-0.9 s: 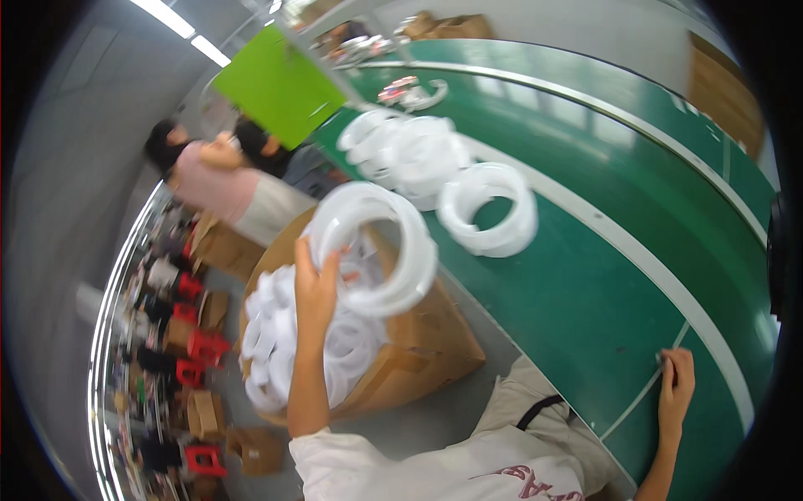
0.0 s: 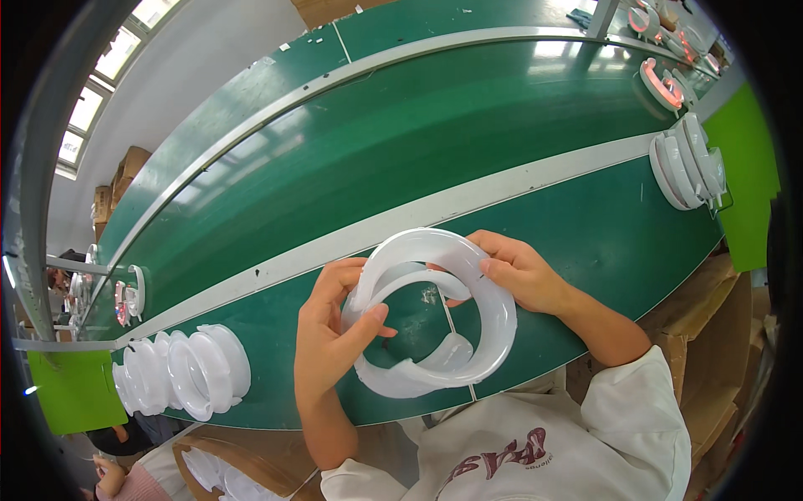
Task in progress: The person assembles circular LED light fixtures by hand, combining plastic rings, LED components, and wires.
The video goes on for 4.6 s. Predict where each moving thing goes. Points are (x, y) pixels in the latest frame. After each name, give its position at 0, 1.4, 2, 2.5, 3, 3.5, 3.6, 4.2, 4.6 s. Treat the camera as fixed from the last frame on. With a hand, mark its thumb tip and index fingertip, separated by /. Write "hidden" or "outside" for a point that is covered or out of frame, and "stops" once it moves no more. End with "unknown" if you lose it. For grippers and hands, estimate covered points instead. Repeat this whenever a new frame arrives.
nested white plastic C-shaped rings: (429, 313) (446, 274) (430, 289) (435, 296) (185, 374) (187, 351) (180, 353) stops
left hand: (385, 307)/(381, 275) (383, 323)/(367, 239) (395, 297)/(370, 227) (396, 284)/(384, 255) (170, 392)/(148, 379) (160, 374)/(156, 381) (146, 399)/(148, 403) outside/(227, 492) outside
right hand: (478, 262)/(446, 256) (524, 236)/(501, 205) (486, 244)/(465, 219) (469, 266)/(452, 251) (465, 275)/(444, 276) (467, 276)/(456, 279) (464, 269)/(455, 272) (463, 262)/(457, 264) (464, 259)/(459, 264)

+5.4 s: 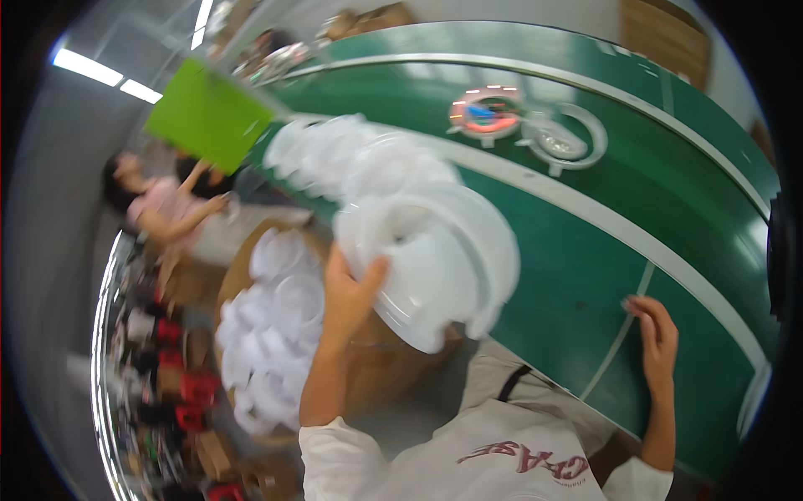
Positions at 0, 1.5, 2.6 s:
nested white plastic C-shaped rings: (429, 263) (552, 224) (360, 187)
left hand: (366, 267)/(359, 237) (491, 208)/(519, 170) (384, 180)/(393, 165)
right hand: (647, 315)/(638, 300) (615, 254)/(610, 225) (483, 235)/(480, 229)

